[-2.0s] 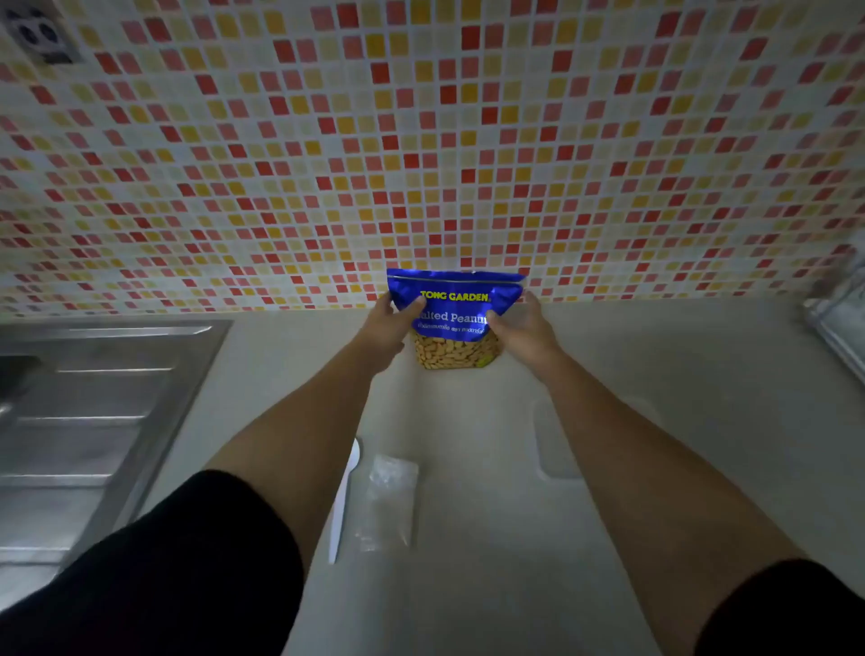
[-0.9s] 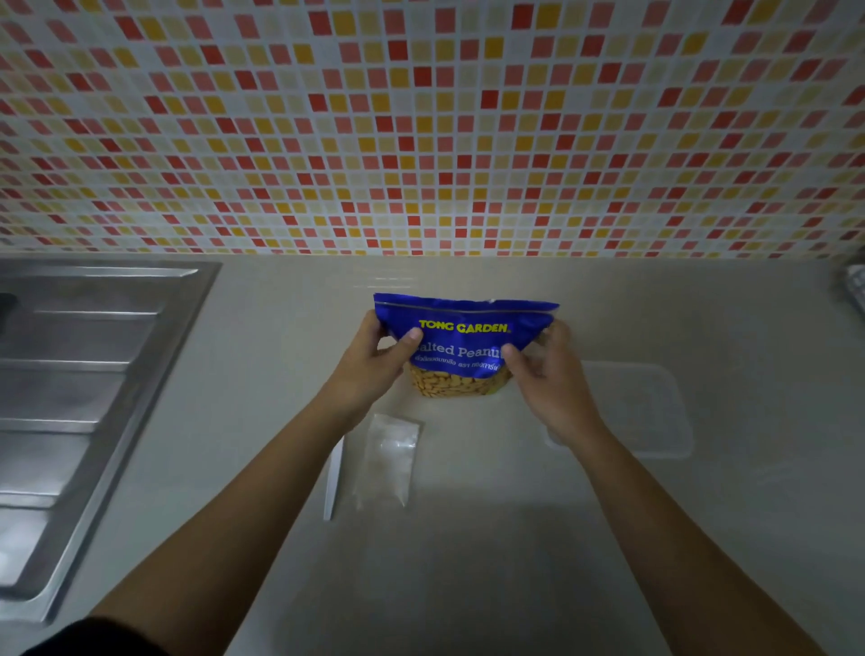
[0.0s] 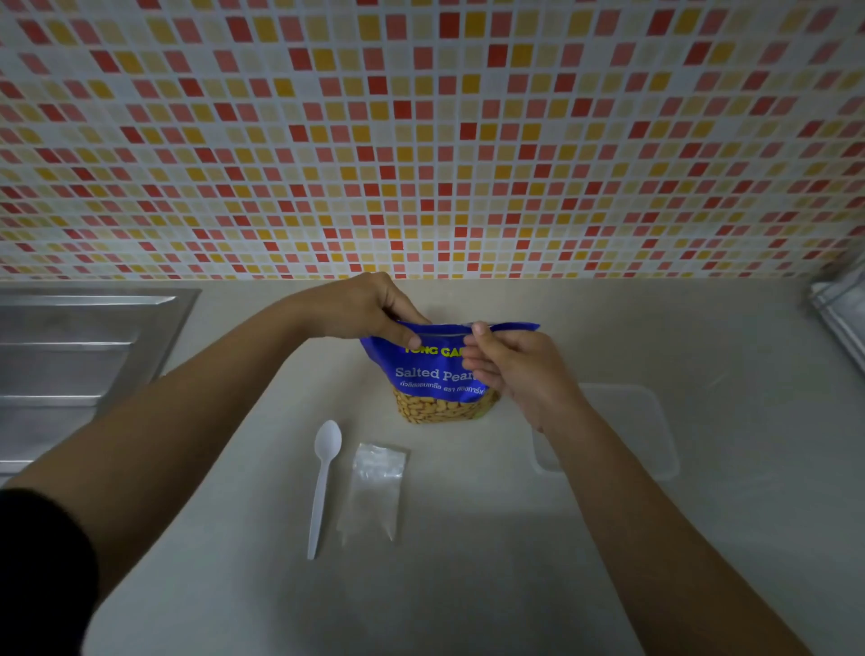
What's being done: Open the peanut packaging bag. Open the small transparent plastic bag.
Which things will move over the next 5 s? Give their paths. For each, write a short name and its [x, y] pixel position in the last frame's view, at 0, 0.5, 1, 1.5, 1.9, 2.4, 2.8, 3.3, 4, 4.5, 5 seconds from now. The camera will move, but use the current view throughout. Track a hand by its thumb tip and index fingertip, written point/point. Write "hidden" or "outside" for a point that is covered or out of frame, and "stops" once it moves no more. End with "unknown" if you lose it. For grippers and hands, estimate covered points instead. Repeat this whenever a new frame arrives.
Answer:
left hand: [419, 342]/[436, 335] [456, 324]/[447, 343] [457, 329]/[464, 336] [445, 331]/[445, 339] [436, 312]/[433, 322] [425, 289]/[429, 290] [371, 321]/[389, 296] [385, 358]/[383, 355] [353, 492]/[340, 501] [349, 491]/[348, 490] [332, 490]/[339, 510]
right hand: [472, 322]/[462, 339] [466, 331]/[462, 340] [468, 337]/[461, 340] [465, 327]/[456, 347] [465, 343]/[463, 354] [462, 388]/[473, 416] [523, 343]/[514, 318] [498, 359]/[496, 355] [441, 512]/[455, 470] [435, 521]/[461, 475] [438, 519]/[462, 472]

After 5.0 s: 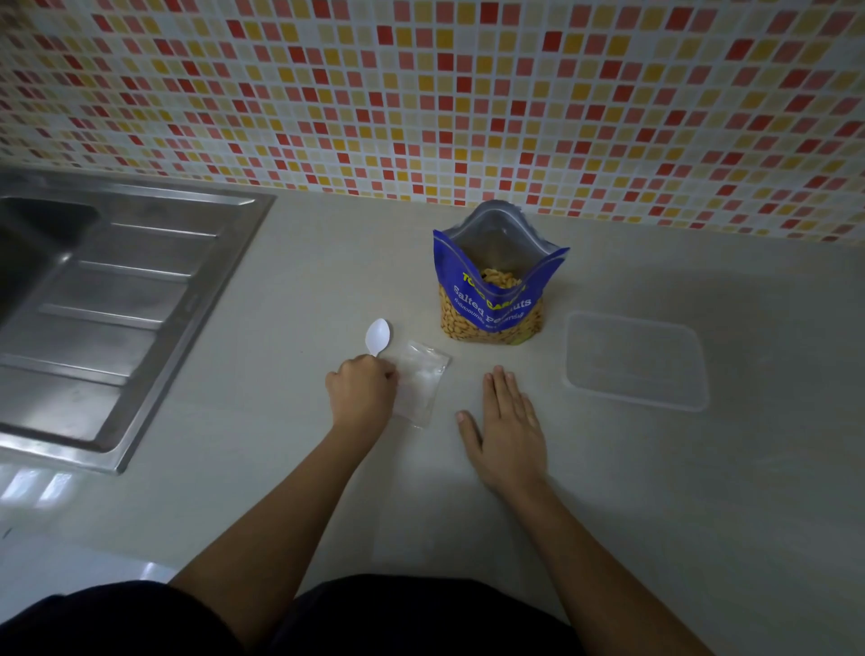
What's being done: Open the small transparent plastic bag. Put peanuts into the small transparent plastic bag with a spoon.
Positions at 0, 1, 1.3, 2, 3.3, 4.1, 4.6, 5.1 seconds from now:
white plastic spoon: [374, 352] [374, 352] [374, 352] [374, 352] [368, 373] [456, 199] [494, 238] [497, 246]
stack of small clear plastic bags: [418, 383] [442, 379] [441, 372] [430, 385] [413, 384] stops
small clear zip bag: hidden [486, 398] [506, 380] [499, 364] [506, 374] [538, 350] [544, 331] [555, 330]
left hand: [378, 372]/[382, 390] [459, 377]/[467, 370] [466, 368]/[479, 362] [448, 353]/[454, 355] [379, 343]/[366, 363] [441, 193]/[424, 184] [507, 212]/[486, 224] [495, 218]/[479, 227]
right hand: [467, 413]/[494, 382] [501, 396]/[535, 347] [519, 386]/[553, 346] [537, 368]/[555, 338] [474, 389]/[494, 345] [503, 355]/[529, 318] [508, 336]/[536, 295] [516, 333]/[551, 297]

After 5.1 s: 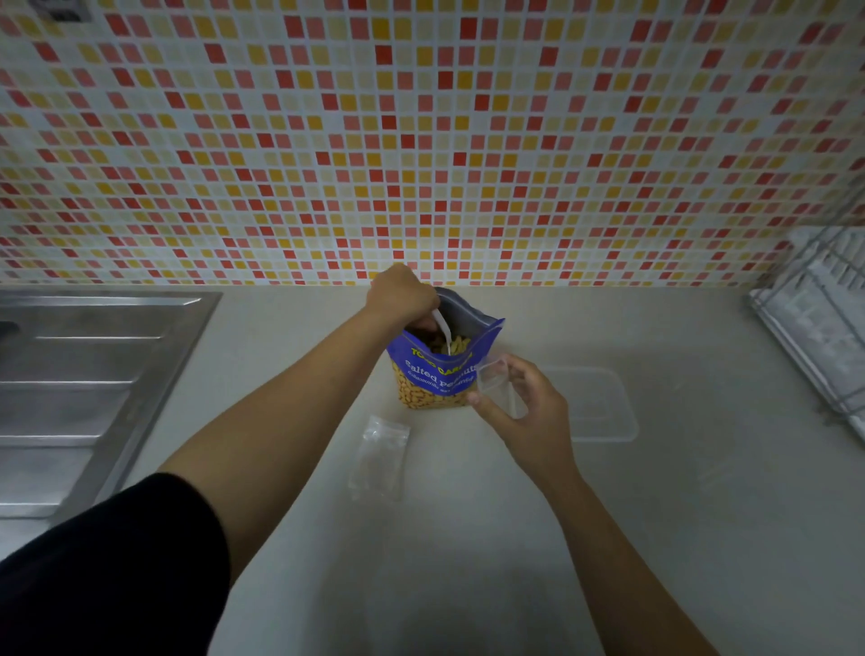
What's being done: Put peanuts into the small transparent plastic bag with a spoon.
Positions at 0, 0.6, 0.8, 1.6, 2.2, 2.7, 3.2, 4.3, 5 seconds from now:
white plastic spoon: [441, 322] [422, 307] [409, 311] [416, 255] [421, 309] [434, 322] [423, 312] [412, 205] [384, 304]
small clear zip bag: [500, 388] [503, 370] [501, 358] [473, 319] [491, 333] [490, 337] [510, 338] [467, 308] [488, 318]
left hand: [435, 297]/[423, 306] [402, 283]/[400, 292] [381, 285]/[381, 290] [402, 220]/[401, 226] [429, 281]/[419, 289] [429, 296]/[416, 312] [400, 283]/[400, 292] [400, 147]/[399, 167] [414, 294]/[413, 289]
right hand: [469, 395]/[492, 360] [470, 373]/[498, 341] [469, 364]/[497, 330] [439, 317]/[468, 288] [466, 323]/[488, 302] [464, 333]/[484, 311] [486, 317]/[508, 297] [435, 304]/[466, 277] [477, 273]/[503, 273]

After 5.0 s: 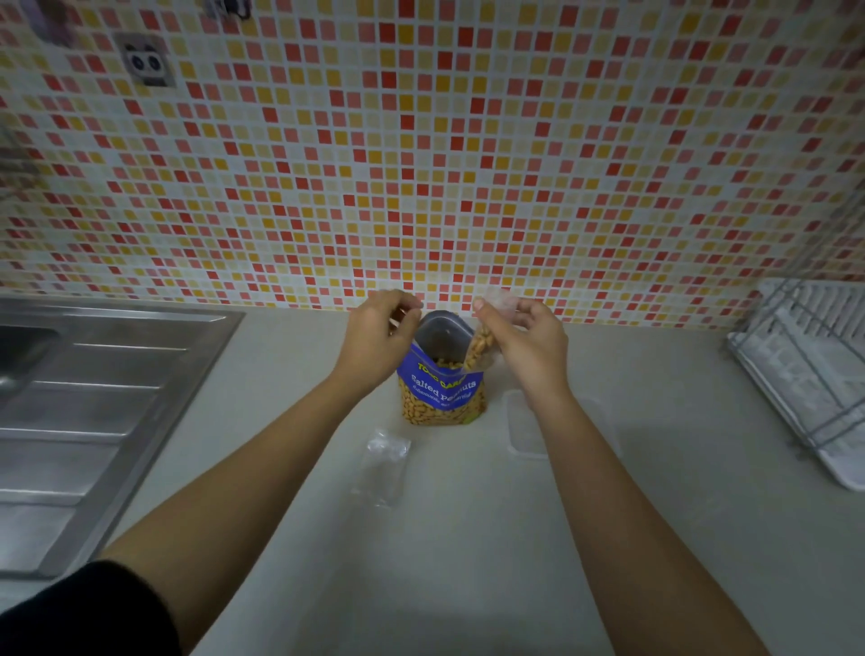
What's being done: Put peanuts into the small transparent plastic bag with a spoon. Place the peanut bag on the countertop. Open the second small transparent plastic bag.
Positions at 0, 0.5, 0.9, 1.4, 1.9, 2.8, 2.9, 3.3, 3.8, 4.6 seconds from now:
small clear zip bag: [485, 335] [497, 355] [577, 491] [607, 518] [596, 515] stops
left hand: [424, 313]/[423, 310] [481, 366]/[486, 368] [507, 495]/[498, 478] [509, 534]/[495, 486] [408, 461]/[404, 451] [367, 460]/[356, 449] [371, 460]/[361, 450] [364, 457]/[355, 446] [384, 450]/[384, 448] [404, 453]/[419, 450]
right hand: [477, 298]/[499, 300] [506, 330]/[499, 332] [579, 472]/[575, 474] [609, 503]/[617, 510] [501, 492]/[503, 484] [441, 508]/[464, 477] [440, 508]/[464, 475] [439, 509]/[464, 473] [462, 488]/[474, 471] [457, 480]/[488, 433]

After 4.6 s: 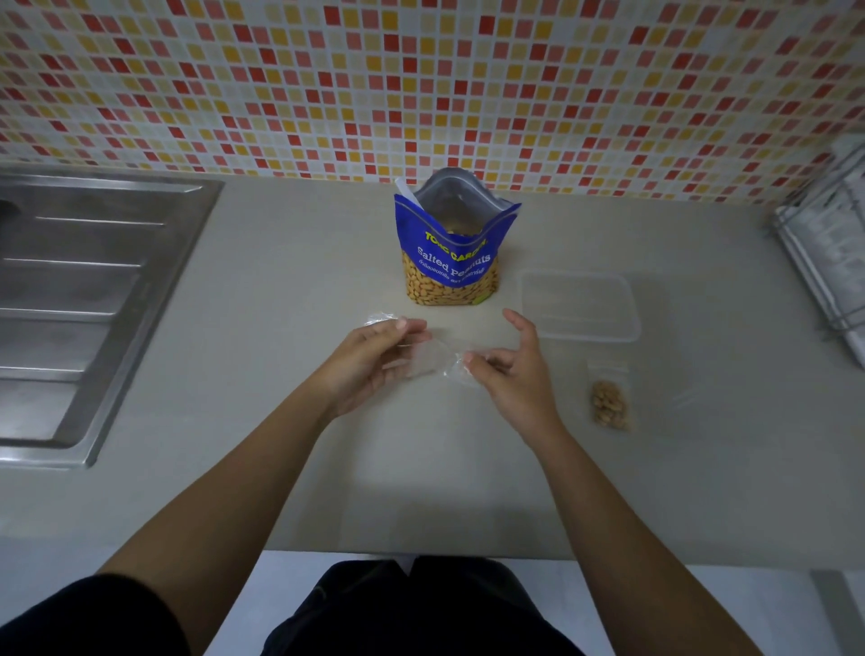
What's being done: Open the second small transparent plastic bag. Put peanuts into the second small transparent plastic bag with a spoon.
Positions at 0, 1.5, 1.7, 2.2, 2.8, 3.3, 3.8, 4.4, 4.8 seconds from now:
white plastic spoon: [408, 193] [408, 193] [408, 193] [408, 193] [444, 208] [440, 216] [445, 210] [429, 194] [404, 187]
small clear zip bag: [449, 360] [458, 336] [459, 334] [448, 328] [491, 293] [491, 248] [490, 251] [514, 229] [496, 214]
left hand: [411, 329]/[427, 327] [410, 327]/[423, 324] [414, 316]/[422, 315] [428, 316]/[431, 314] [438, 193]/[431, 196] [428, 192]/[420, 200] [429, 182]/[427, 193] [392, 166]/[400, 169] [363, 159]/[372, 161]
right hand: [467, 357]/[503, 310] [490, 331]/[514, 302] [497, 319]/[521, 286] [426, 350]/[444, 296] [460, 291]/[486, 261] [463, 257]/[488, 214] [463, 262]/[485, 220] [484, 228]/[516, 194] [465, 224]/[494, 188]

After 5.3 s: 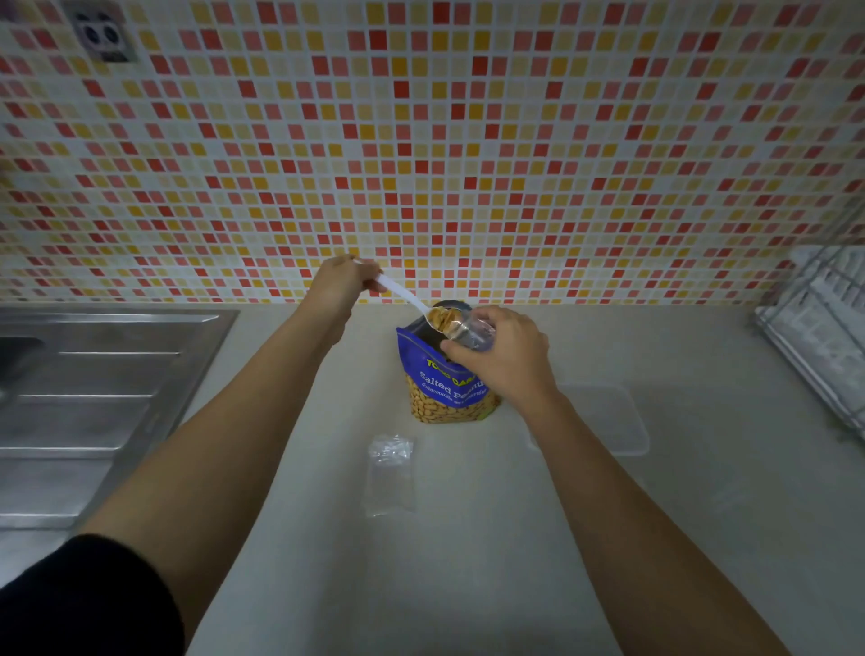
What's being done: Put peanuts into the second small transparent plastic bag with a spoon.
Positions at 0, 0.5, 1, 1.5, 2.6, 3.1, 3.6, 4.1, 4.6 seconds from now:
white plastic spoon: [407, 295] [420, 235] [448, 346] [442, 328] [416, 284] [424, 235] [430, 343] stops
small clear zip bag: [472, 334] [481, 327] [500, 348] [506, 346] [477, 335] [488, 328] [503, 348] [477, 340] [521, 399]
left hand: [375, 267]/[383, 270] [394, 192]/[400, 202] [438, 324]/[435, 344] [415, 301]/[422, 310] [387, 245]/[392, 250] [402, 193]/[409, 210] [419, 305]/[405, 282] [466, 364]/[471, 357] [518, 419]/[521, 434]
right hand: [442, 339]/[468, 315] [460, 319]/[486, 299] [480, 338]/[499, 321] [486, 337]/[508, 316] [450, 333]/[471, 309] [465, 326]/[492, 307] [492, 313]/[508, 314] [488, 311]/[497, 305] [537, 365]/[539, 366]

